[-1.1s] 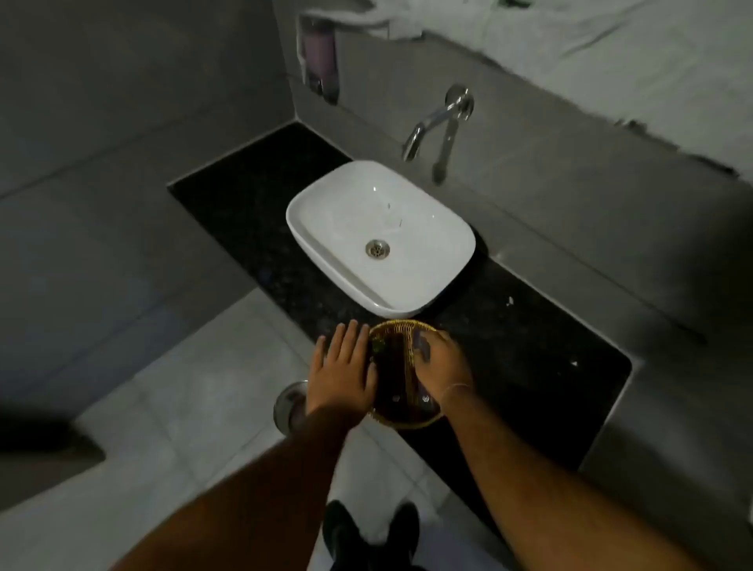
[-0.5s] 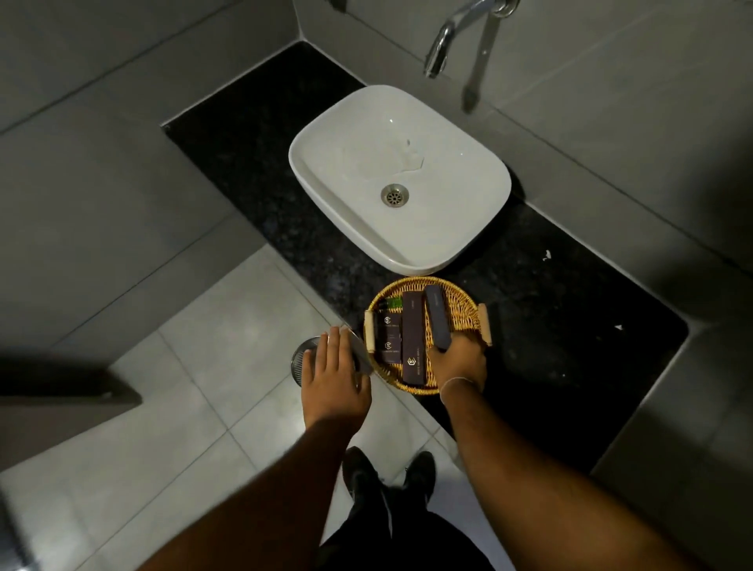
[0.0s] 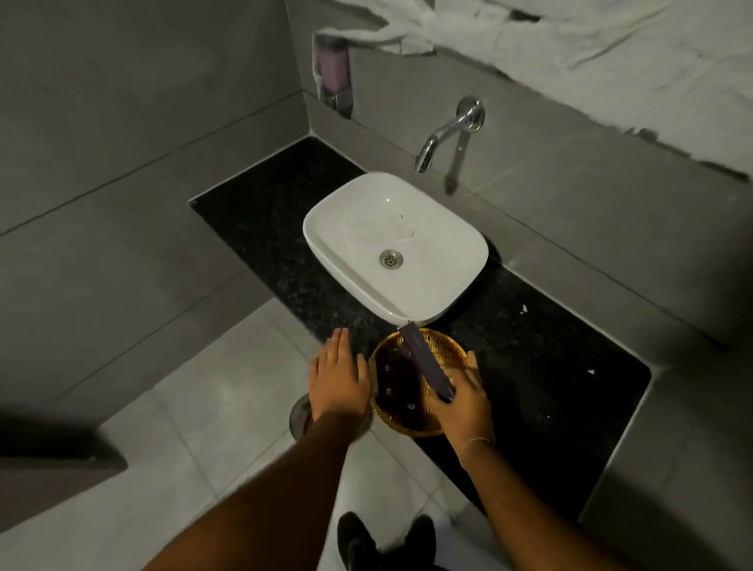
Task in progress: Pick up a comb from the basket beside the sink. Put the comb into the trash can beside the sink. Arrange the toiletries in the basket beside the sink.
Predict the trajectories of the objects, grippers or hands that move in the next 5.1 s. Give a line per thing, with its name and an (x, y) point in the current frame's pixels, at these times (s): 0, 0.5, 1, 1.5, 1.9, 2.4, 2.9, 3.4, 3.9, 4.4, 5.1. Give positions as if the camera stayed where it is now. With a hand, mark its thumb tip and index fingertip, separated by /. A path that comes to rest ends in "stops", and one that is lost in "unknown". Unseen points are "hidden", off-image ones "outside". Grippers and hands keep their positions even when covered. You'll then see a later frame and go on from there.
long dark cardboard box: (427, 361) (436, 344) (429, 353) (427, 320) (425, 315) (406, 315) (388, 316) (385, 321) (329, 379) (300, 419) (333, 414)
white toothbrush: hidden hidden hidden hidden hidden hidden hidden hidden (400, 385) (406, 391) (402, 368)
left hand: (360, 353)/(343, 329) (401, 306)/(410, 322) (394, 336)/(390, 346) (405, 330)/(382, 320) (426, 315)/(436, 330) (443, 388)/(433, 358) (424, 359)/(423, 334) (408, 358)/(409, 339) (319, 404)/(319, 389) (299, 408)/(289, 404) (368, 351)/(381, 331)
right hand: (429, 394)/(438, 380) (444, 375)/(451, 354) (449, 385)/(453, 359) (435, 366)/(449, 345) (488, 308)/(462, 319) (441, 335)/(427, 348) (434, 357)/(422, 382) (426, 357)/(427, 390) (417, 376)/(422, 409) (420, 391)/(413, 410) (423, 370)/(419, 399)

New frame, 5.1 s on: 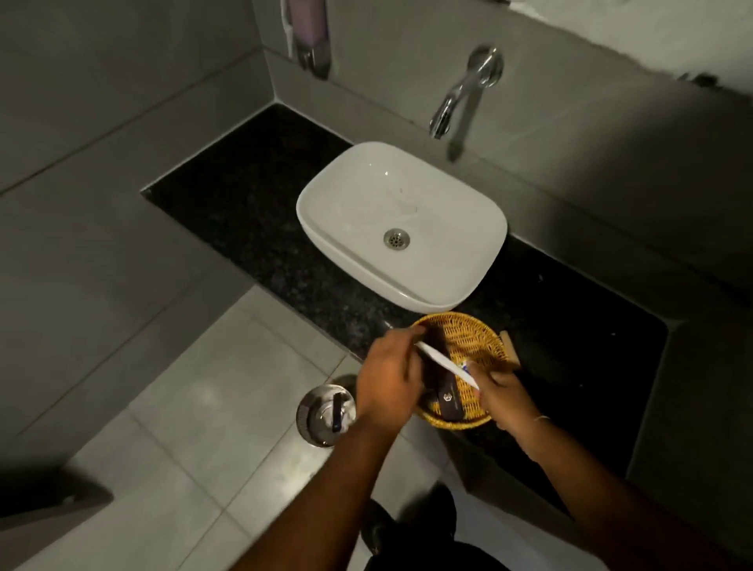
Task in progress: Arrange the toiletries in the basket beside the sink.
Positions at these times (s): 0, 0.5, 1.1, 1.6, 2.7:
white toothbrush: (447, 364) (472, 383) (458, 370) (464, 376) (464, 376)
small toothpaste tube: hidden (506, 345) (490, 369) (481, 371) (486, 363)
left hand: (413, 352)/(424, 328) (456, 388)/(460, 390) (464, 378)/(456, 378) (463, 373)/(462, 384) (467, 355)/(460, 366)
right hand: (468, 362)/(471, 395) (509, 343)/(497, 358) (487, 371)/(488, 374) (491, 372)/(491, 393) (486, 362)/(483, 374)

